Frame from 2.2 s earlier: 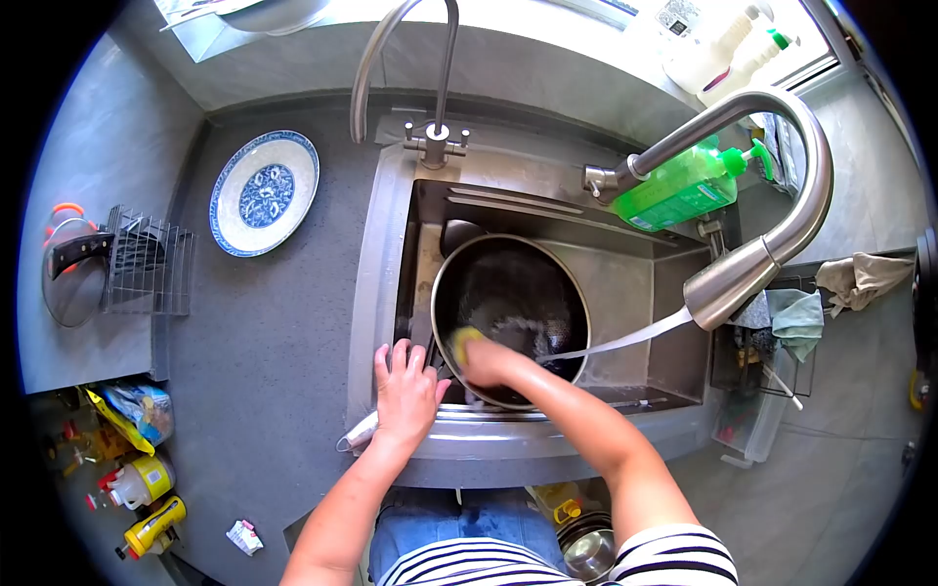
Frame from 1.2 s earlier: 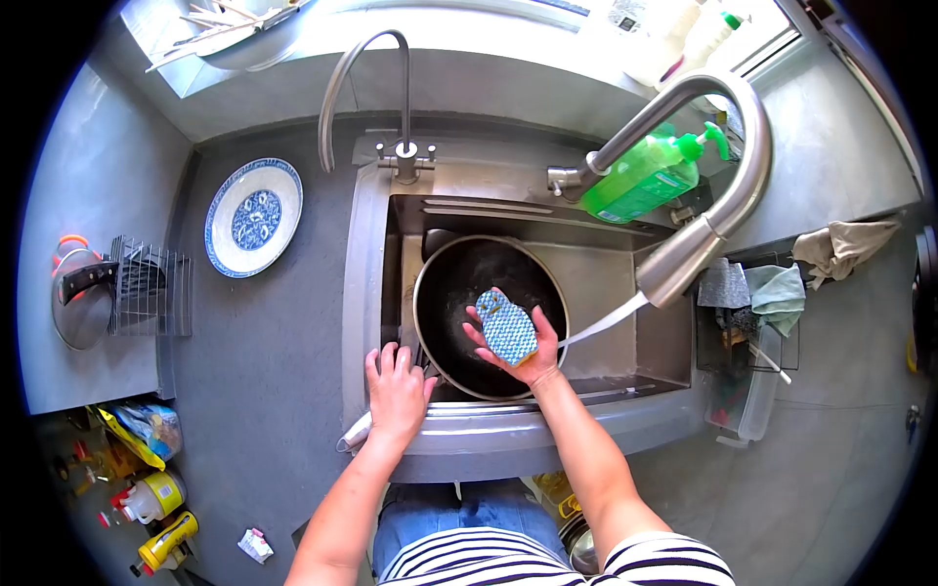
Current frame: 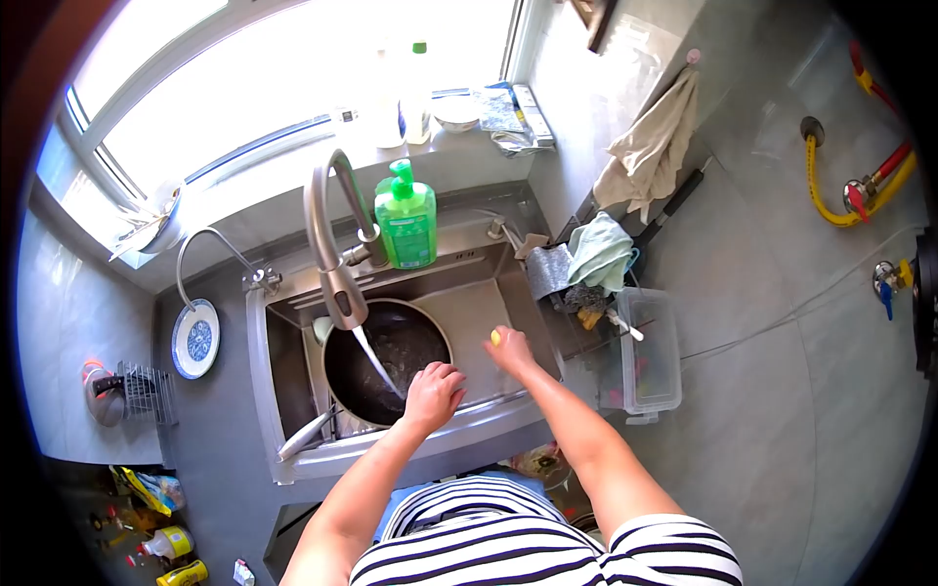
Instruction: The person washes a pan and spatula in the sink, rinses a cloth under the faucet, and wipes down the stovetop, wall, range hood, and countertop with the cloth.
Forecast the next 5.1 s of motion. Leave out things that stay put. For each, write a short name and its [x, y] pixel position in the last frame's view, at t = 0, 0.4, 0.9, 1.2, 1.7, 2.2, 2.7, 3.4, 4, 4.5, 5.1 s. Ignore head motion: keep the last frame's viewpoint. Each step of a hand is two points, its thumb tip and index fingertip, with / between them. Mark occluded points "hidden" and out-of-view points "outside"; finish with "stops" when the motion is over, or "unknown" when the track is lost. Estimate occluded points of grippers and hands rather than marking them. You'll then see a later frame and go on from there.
black wok pan: [387, 360] [387, 360] [387, 360] [387, 360] [395, 358] [411, 349] [421, 349] [470, 334] [437, 333] [407, 375] [424, 348]
yellow and blue sponge: [495, 337] [561, 294] [578, 323] stops
left hand: [462, 392]/[463, 380] [520, 370]/[525, 352] [485, 395]/[489, 383] [337, 423]/[327, 402] [330, 425]/[318, 418] [358, 459]/[345, 457] [384, 472]/[380, 478] [416, 482]/[413, 490] [374, 494]/[370, 478] [364, 529]/[361, 522] [390, 498]/[387, 497]
right hand: [483, 344]/[497, 334] [566, 305]/[571, 284] [534, 348]/[557, 310] [409, 400]/[414, 390] [353, 420]/[358, 430] [368, 445]/[363, 453] [383, 466]/[372, 467] [424, 477]/[410, 471] [373, 480]/[363, 478] [362, 518]/[354, 514] [383, 484]/[375, 486]

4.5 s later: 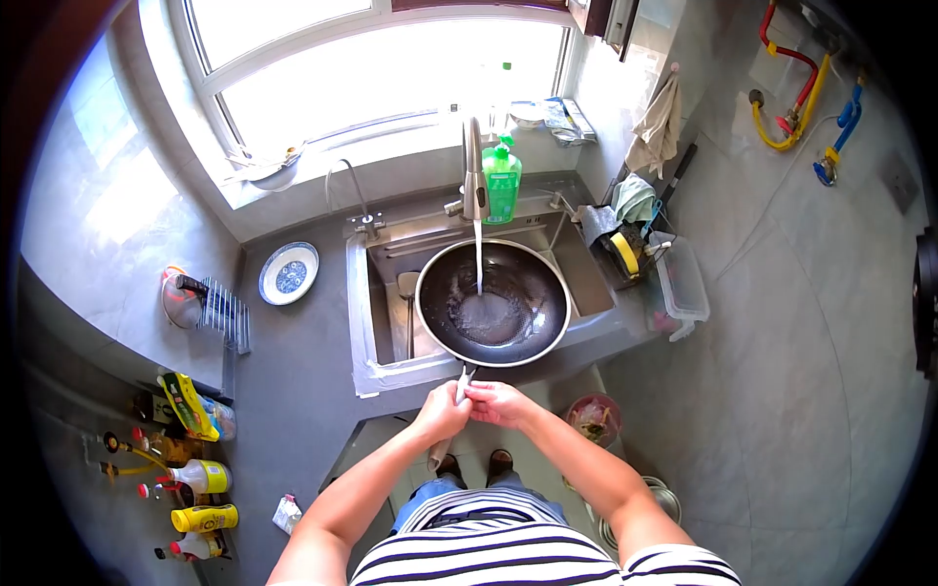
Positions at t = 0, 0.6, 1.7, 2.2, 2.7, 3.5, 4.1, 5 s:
black wok pan: [492, 302] [508, 279] [487, 263] [489, 276] [508, 273] [586, 246] [528, 343] [286, 368]
left hand: [468, 395]/[463, 395] [498, 358]/[492, 365] [447, 291]/[440, 292] [464, 316]/[453, 318] [490, 350]/[491, 347] [566, 344]/[554, 357] [484, 474]/[484, 467] [297, 474]/[299, 465]
right hand: [466, 387]/[456, 388] [491, 348]/[483, 352] [453, 295]/[444, 298] [467, 308]/[455, 314] [486, 339]/[474, 338] [571, 344]/[552, 335] [492, 465]/[469, 444] [291, 455]/[285, 464]

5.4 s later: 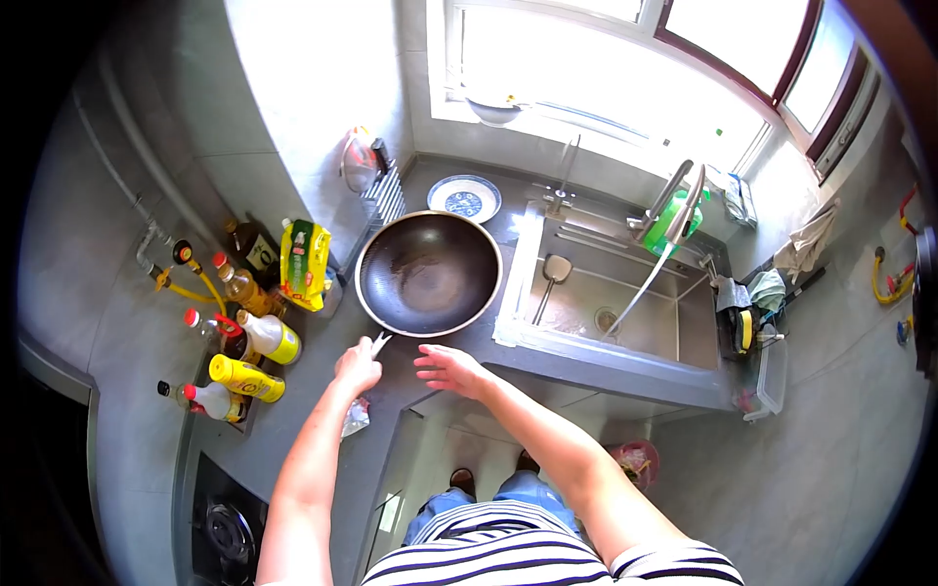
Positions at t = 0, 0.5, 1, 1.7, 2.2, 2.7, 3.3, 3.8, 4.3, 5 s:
metal spatula: [555, 268] [555, 268] [557, 270] [641, 301] [634, 295] [628, 300] [635, 298] [639, 308] [615, 249] [595, 224]
left hand: [373, 362]/[366, 350] [562, 318]/[558, 305] [541, 320]/[535, 316] [609, 322]/[597, 325] [629, 297]/[635, 301] [640, 289]/[643, 289] [630, 299]/[629, 304] [604, 306]/[596, 313] [597, 275]/[587, 283] [579, 267]/[568, 275]
right hand: [428, 348]/[419, 349] [573, 312]/[573, 312] [562, 311]/[557, 314] [615, 326]/[606, 324] [644, 305]/[636, 304] [651, 297]/[644, 294] [637, 303]/[630, 305] [609, 315]/[606, 314] [608, 260]/[602, 261] [639, 226]/[635, 220]

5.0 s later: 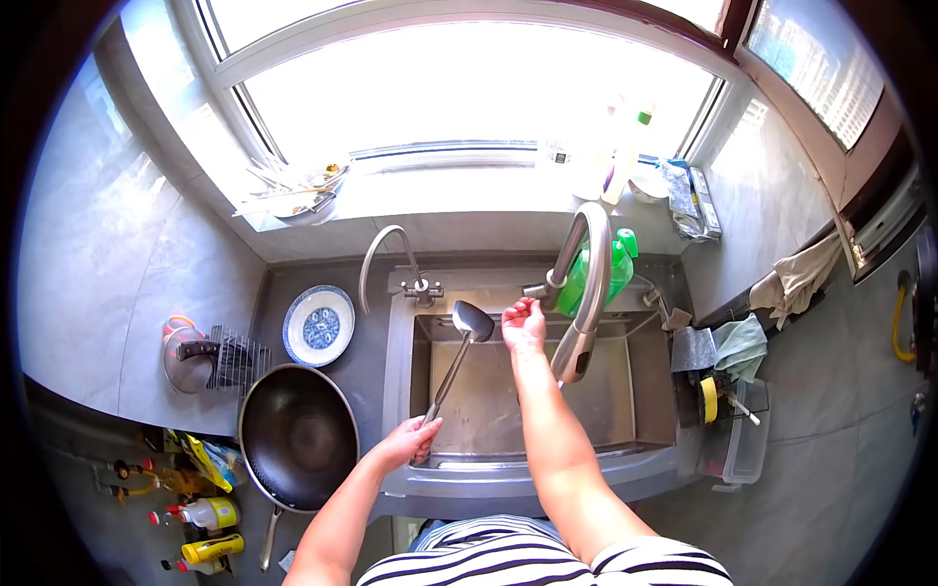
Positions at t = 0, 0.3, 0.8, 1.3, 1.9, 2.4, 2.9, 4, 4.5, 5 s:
metal spatula: [472, 321] [477, 320] [480, 349] [300, 425] [296, 416] stops
light green cloth: [739, 346] [739, 346] [739, 346] [739, 346] [739, 346] [740, 338] [736, 345] [467, 389] [525, 418] [523, 418]
left hand: [440, 421]/[428, 436] [445, 420]/[433, 436] [415, 456]/[408, 462] [325, 520]/[305, 501] [537, 456]/[543, 419] [714, 405]/[717, 369] [736, 349]/[738, 357] [447, 380]/[457, 373] [520, 406]/[525, 400] [529, 392]/[531, 407]
right hand: [539, 298]/[530, 296] [498, 323]/[492, 327] [454, 401]/[451, 398] [308, 464]/[310, 451] [557, 399]/[559, 392] [757, 356]/[778, 340] [776, 373]/[783, 365] [508, 318]/[533, 294] [537, 402]/[536, 403] [518, 421]/[528, 419]

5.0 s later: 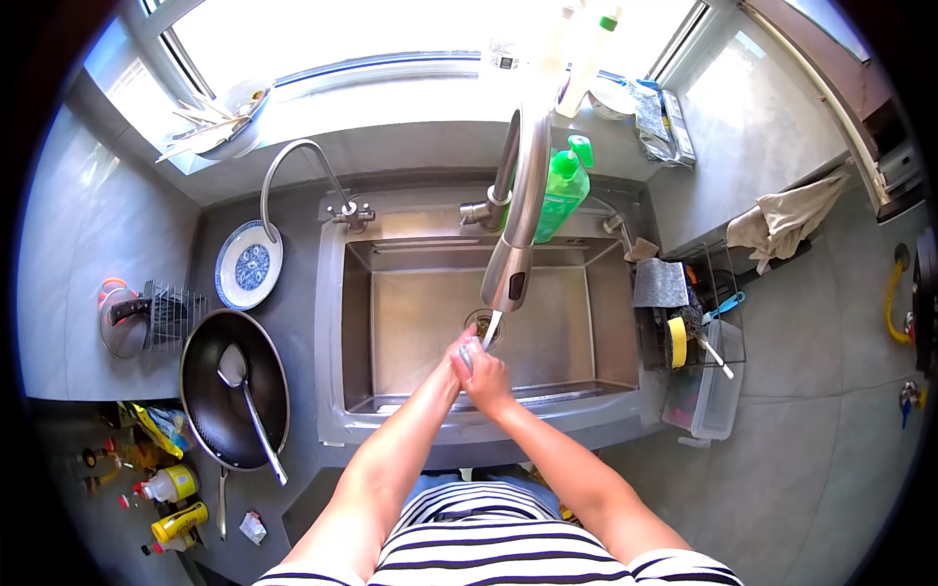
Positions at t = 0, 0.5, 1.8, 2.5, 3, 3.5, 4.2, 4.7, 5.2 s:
light green cloth: [467, 355] [475, 357] [480, 352] [491, 352] [484, 354] [404, 304] [391, 318] [430, 336] [468, 352]
left hand: [472, 324]/[474, 342] [463, 328]/[481, 341] [468, 322]/[504, 344] [486, 335]/[495, 336] [488, 324]/[494, 338] [412, 293]/[406, 287] [397, 316]/[404, 314] [454, 378]/[452, 369] [462, 373]/[459, 361]
right hand: [454, 359]/[467, 356] [467, 349]/[474, 344] [479, 340]/[480, 338] [500, 325]/[492, 334] [497, 337]/[492, 331] [443, 253]/[435, 250] [423, 318]/[382, 290] [444, 356]/[443, 347] [479, 383]/[476, 368]

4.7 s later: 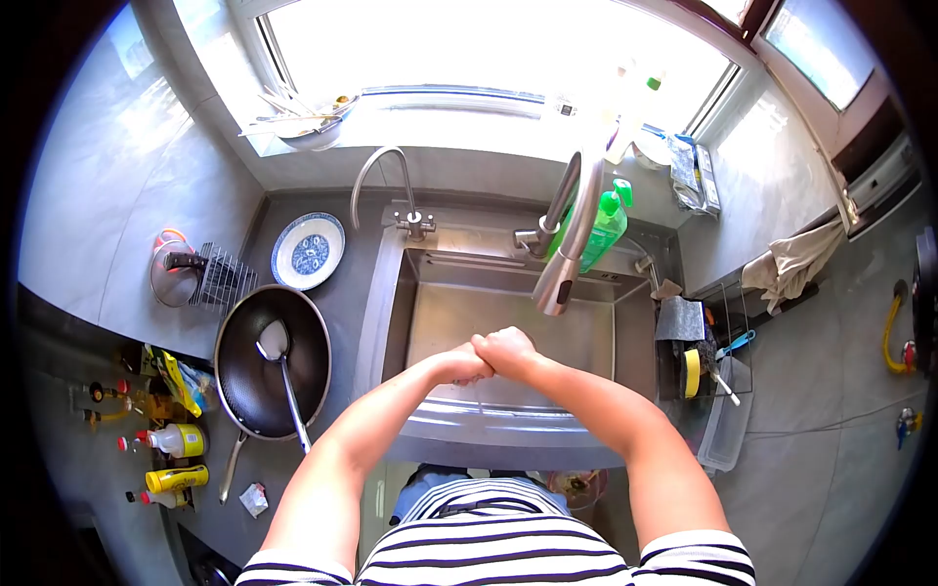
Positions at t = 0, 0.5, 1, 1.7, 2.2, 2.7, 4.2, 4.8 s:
light green cloth: [473, 339] [508, 364] [509, 360] [510, 355] [514, 385] [471, 432] [281, 568] [190, 500]
small white packet: [254, 500] [254, 500] [254, 500] [254, 500] [254, 500] [254, 500] [252, 501] [170, 447]
left hand: [491, 378]/[490, 370] [500, 374]/[498, 363] [550, 389]/[542, 388] [520, 371]/[501, 344] [507, 381]/[510, 367] [455, 428]/[463, 405] [271, 571]/[268, 563] [179, 502]/[179, 488]
right hand: [485, 358]/[484, 350] [512, 386]/[511, 372] [538, 368]/[540, 361] [539, 375]/[534, 347] [538, 379]/[529, 365] [506, 407]/[478, 373] [258, 496]/[266, 502] [176, 447]/[175, 444]

